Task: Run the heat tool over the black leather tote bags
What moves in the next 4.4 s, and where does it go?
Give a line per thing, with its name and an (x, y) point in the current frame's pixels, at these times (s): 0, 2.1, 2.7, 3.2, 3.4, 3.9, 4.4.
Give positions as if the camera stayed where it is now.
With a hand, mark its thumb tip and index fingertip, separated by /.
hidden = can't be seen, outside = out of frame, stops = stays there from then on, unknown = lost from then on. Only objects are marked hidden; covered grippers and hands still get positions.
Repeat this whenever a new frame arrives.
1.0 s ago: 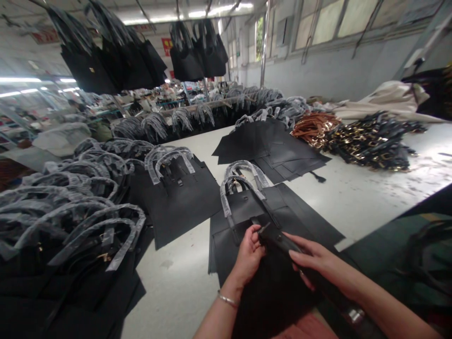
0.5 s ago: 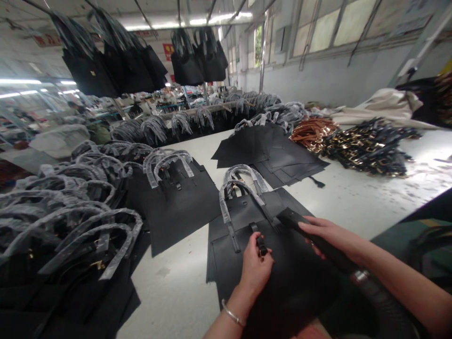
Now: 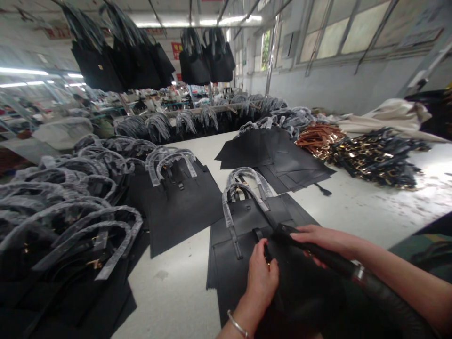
black handheld heat tool with hose: (314, 250) (443, 330) (322, 268) (314, 251) (305, 248) (295, 248) (291, 252)
left hand: (274, 261)/(268, 239) (243, 203)/(246, 215) (274, 276)/(271, 255) (275, 279)/(269, 255) (275, 279)/(269, 256) (276, 280)/(274, 264) (273, 278)/(274, 264)
right hand: (285, 231)/(287, 237) (425, 302)/(411, 278) (295, 244)/(291, 240) (290, 228)/(290, 233) (284, 229)/(284, 231) (274, 235)/(273, 226) (270, 236)/(270, 230)

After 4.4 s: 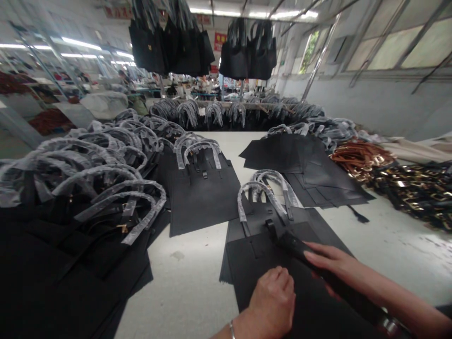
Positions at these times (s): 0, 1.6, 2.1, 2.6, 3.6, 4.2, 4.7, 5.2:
black handheld heat tool with hose: (325, 274) (287, 246) hidden hidden (350, 262) (329, 249) (310, 252) (285, 248)
black leather tote panel with short tab: (300, 292) (300, 292) (283, 277) (223, 186) (203, 185) stops
left hand: (295, 295)/(297, 280) (300, 315)/(298, 312) (256, 242)/(244, 231) (217, 161)/(211, 152) unknown
right hand: (303, 250)/(298, 243) (271, 235)/(266, 225) unknown

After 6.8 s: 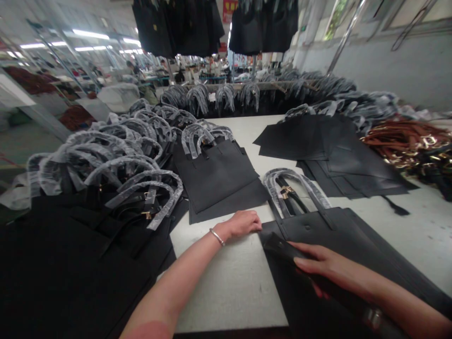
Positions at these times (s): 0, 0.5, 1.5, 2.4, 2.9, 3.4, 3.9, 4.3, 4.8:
black handheld heat tool with hose: (314, 273) (313, 274) (315, 277) (314, 278) (307, 262) (298, 247) (309, 250) (294, 251) (323, 274)
left hand: (261, 227)/(259, 227) (263, 238)/(263, 235) (249, 206)/(249, 212) (246, 212)/(247, 218) (278, 286)/(278, 271) (281, 289)/(283, 273) (292, 300)/(292, 279) (296, 303)/(296, 281) (265, 238)/(264, 238)
right hand: (293, 258)/(283, 243) (294, 261)/(282, 246) (296, 262)/(285, 247) (295, 263)/(284, 247) (282, 241)/(281, 248) (269, 229)/(274, 239) (288, 233)/(285, 221) (271, 233)/(268, 228) (307, 260)/(300, 239)

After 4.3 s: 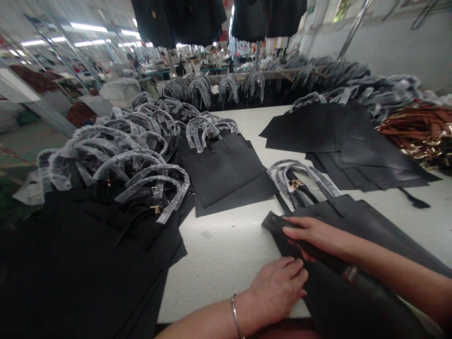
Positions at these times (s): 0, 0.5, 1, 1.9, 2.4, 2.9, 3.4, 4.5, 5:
black handheld heat tool with hose: (307, 245) (339, 268) (341, 280) (345, 284) (343, 282) (339, 283) (322, 261) outside outside
black leather tote panel with buckle strap: (339, 273) (339, 273) (339, 273) (339, 273) (339, 273) (339, 273) (339, 273) (339, 273) (384, 271)
left hand: (310, 296)/(309, 275) (275, 232)/(274, 232) (273, 223)/(271, 226) (270, 219)/(272, 221) (269, 214)/(267, 217) (308, 300)/(315, 292) (306, 293)/(312, 286) (416, 306)/(418, 281) (401, 269)/(404, 271)
right hand: (283, 227)/(279, 221) (322, 254)/(312, 233) (323, 268)/(313, 242) (324, 270)/(312, 242) (325, 271)/(312, 243) (310, 262)/(299, 241) (294, 239)/(289, 229) outside outside

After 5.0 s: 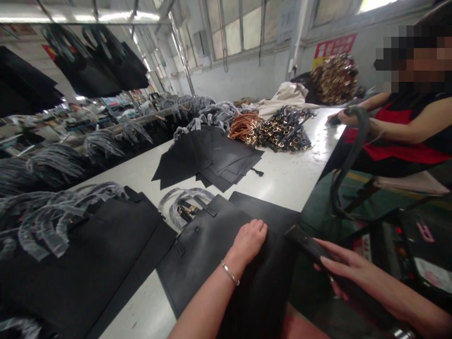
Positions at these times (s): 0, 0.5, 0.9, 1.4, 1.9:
black handheld heat tool with hose: (332, 269) (352, 273) (341, 271) (313, 259) (320, 242)
left hand: (262, 233)/(265, 232) (270, 233)/(269, 234) (267, 223)/(270, 222) (260, 237)/(261, 227) (262, 237)/(258, 227)
right hand: (316, 255)/(309, 240) (340, 262)/(331, 247) (323, 255)/(314, 238) (292, 242)/(284, 239) (300, 230)/(293, 218)

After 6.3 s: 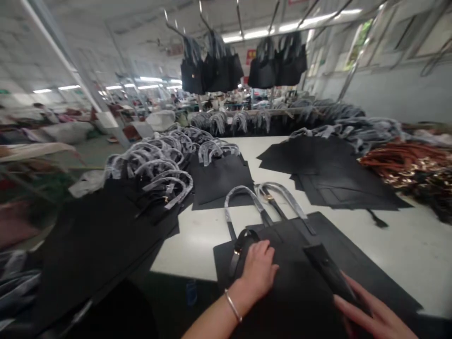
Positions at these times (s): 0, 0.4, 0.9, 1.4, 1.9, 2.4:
black handheld heat tool with hose: (335, 282) (309, 278) (294, 256) (281, 278) (274, 264) (303, 284)
black leather tote panel with buckle strap: (279, 282) (275, 279) (273, 281) (268, 298) (268, 299) (278, 293)
left hand: (280, 266)/(277, 252) (277, 268)/(274, 260) (272, 270)/(272, 257) (264, 282)/(262, 269) (265, 282)/(266, 277) (267, 279)/(269, 279)
right hand: (334, 293)/(331, 275) (291, 258)/(295, 264) (276, 246)/(288, 235) (263, 269)/(270, 256) (259, 257)/(264, 246) (282, 271)/(286, 257)

